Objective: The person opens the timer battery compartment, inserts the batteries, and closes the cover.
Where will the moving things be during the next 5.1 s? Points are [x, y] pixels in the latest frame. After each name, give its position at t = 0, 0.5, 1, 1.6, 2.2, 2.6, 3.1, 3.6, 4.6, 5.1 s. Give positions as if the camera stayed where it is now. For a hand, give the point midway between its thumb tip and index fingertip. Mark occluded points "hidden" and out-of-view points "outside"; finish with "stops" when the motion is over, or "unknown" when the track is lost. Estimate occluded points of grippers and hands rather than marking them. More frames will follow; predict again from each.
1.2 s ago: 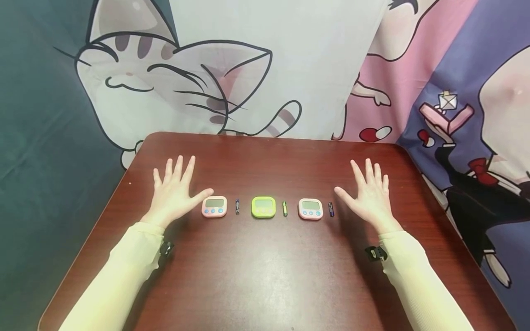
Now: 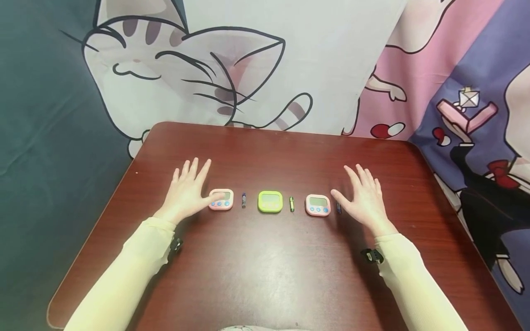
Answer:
left hand: [215, 177] [218, 193] [223, 199] [218, 199] [214, 198] [216, 199] [219, 199] [219, 200] [226, 199] [230, 199]
right hand: [339, 179] [332, 184] [325, 190] [282, 190] [255, 192] [235, 197] [228, 201] [226, 202] [231, 198] [233, 196]

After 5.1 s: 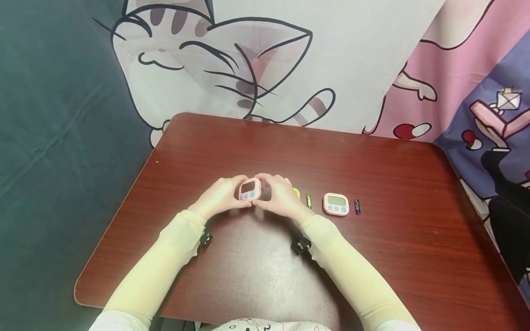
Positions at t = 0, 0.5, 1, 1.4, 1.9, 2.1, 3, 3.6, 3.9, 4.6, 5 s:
pink digital timer: [249, 189] [253, 190] [254, 189] [255, 190] [257, 191] [257, 191] [258, 193] [257, 196] stops
left hand: [248, 194] [250, 192] [252, 193] [257, 193] [259, 194] [259, 194] [259, 191] [260, 198] stops
right hand: [253, 191] [252, 190] [251, 189] [254, 191] [255, 192] [256, 192] [256, 194] [258, 196] [259, 194] [266, 189] [265, 190]

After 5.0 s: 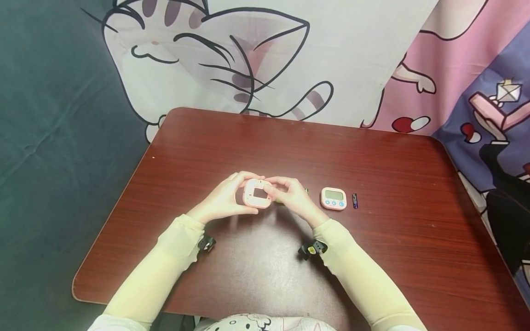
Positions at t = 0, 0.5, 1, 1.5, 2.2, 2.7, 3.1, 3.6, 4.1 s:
pink digital timer: [257, 193] [259, 193] [261, 192] [263, 187] stops
left hand: [258, 197] [260, 195] [260, 193] [260, 187] [260, 181] [264, 187] stops

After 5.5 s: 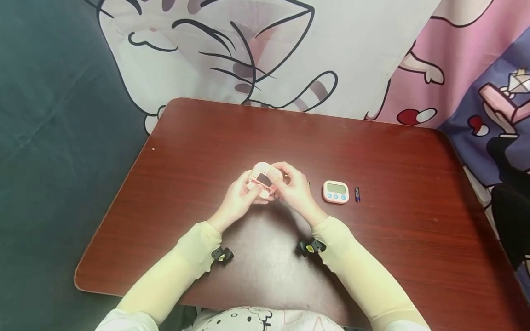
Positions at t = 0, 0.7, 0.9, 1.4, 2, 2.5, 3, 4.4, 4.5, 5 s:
pink digital timer: [263, 178] [273, 178] [273, 180] [273, 183] [273, 185] [273, 185] [270, 191] [262, 195] [260, 193] [246, 183]
small pale pink battery cover: [260, 191] [266, 191] [266, 192] [261, 198] [260, 200] [250, 190] [262, 209] [251, 218] [248, 216] [235, 207]
left hand: [264, 181] [268, 180] [267, 181] [260, 185] [262, 187] [257, 185] [260, 190] [257, 195] [255, 194] [239, 185]
right hand: [269, 172] [275, 174] [276, 174] [275, 178] [275, 178] [276, 180] [269, 185] stops

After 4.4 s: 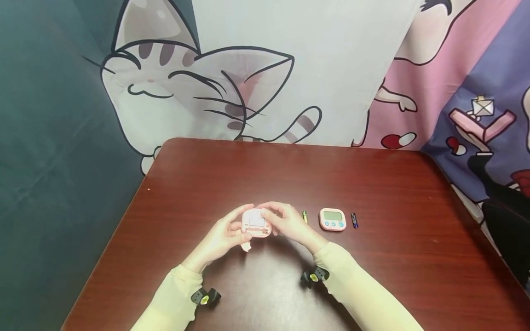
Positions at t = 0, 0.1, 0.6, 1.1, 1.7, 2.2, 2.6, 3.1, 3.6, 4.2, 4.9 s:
pink digital timer: [256, 222] [254, 221] [240, 212] [236, 210] [239, 211] [240, 211] [243, 213] [246, 218] [245, 219] [248, 217] [251, 218]
dark blue battery: hidden hidden hidden [254, 212] [260, 214] [259, 212] [265, 210] [260, 216] [253, 222] [252, 226] [254, 229]
small pale pink battery cover: [246, 246] [244, 245] [230, 236] [228, 234] [231, 235] [232, 235] [234, 237] [239, 242] [243, 244] [247, 245] [248, 246]
left hand: [251, 223] [249, 222] [233, 214] [231, 211] [233, 213] [234, 213] [238, 214] [244, 219] [250, 220] [254, 220] [256, 222]
right hand: [259, 212] [260, 211] [263, 212] [251, 215] [254, 217] [256, 211] [260, 207] [255, 214] [249, 223] [248, 230] [251, 234]

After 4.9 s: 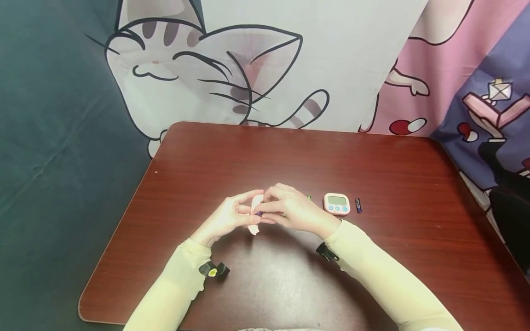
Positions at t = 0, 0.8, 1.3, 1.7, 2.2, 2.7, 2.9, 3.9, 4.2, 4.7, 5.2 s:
small pale pink battery cover: [253, 230] [251, 228] [254, 227] [254, 230] [254, 232] [257, 228] [256, 228] [254, 220] [253, 221] [252, 220] [246, 217]
left hand: [261, 207] [259, 206] [259, 205] [260, 207] [260, 209] [262, 205] [259, 204] [256, 200] [256, 202] [254, 201] [245, 201]
right hand: [257, 218] [256, 219] [257, 213] [258, 215] [258, 219] [261, 213] [263, 202] [263, 193] [264, 190] [265, 190] [268, 190]

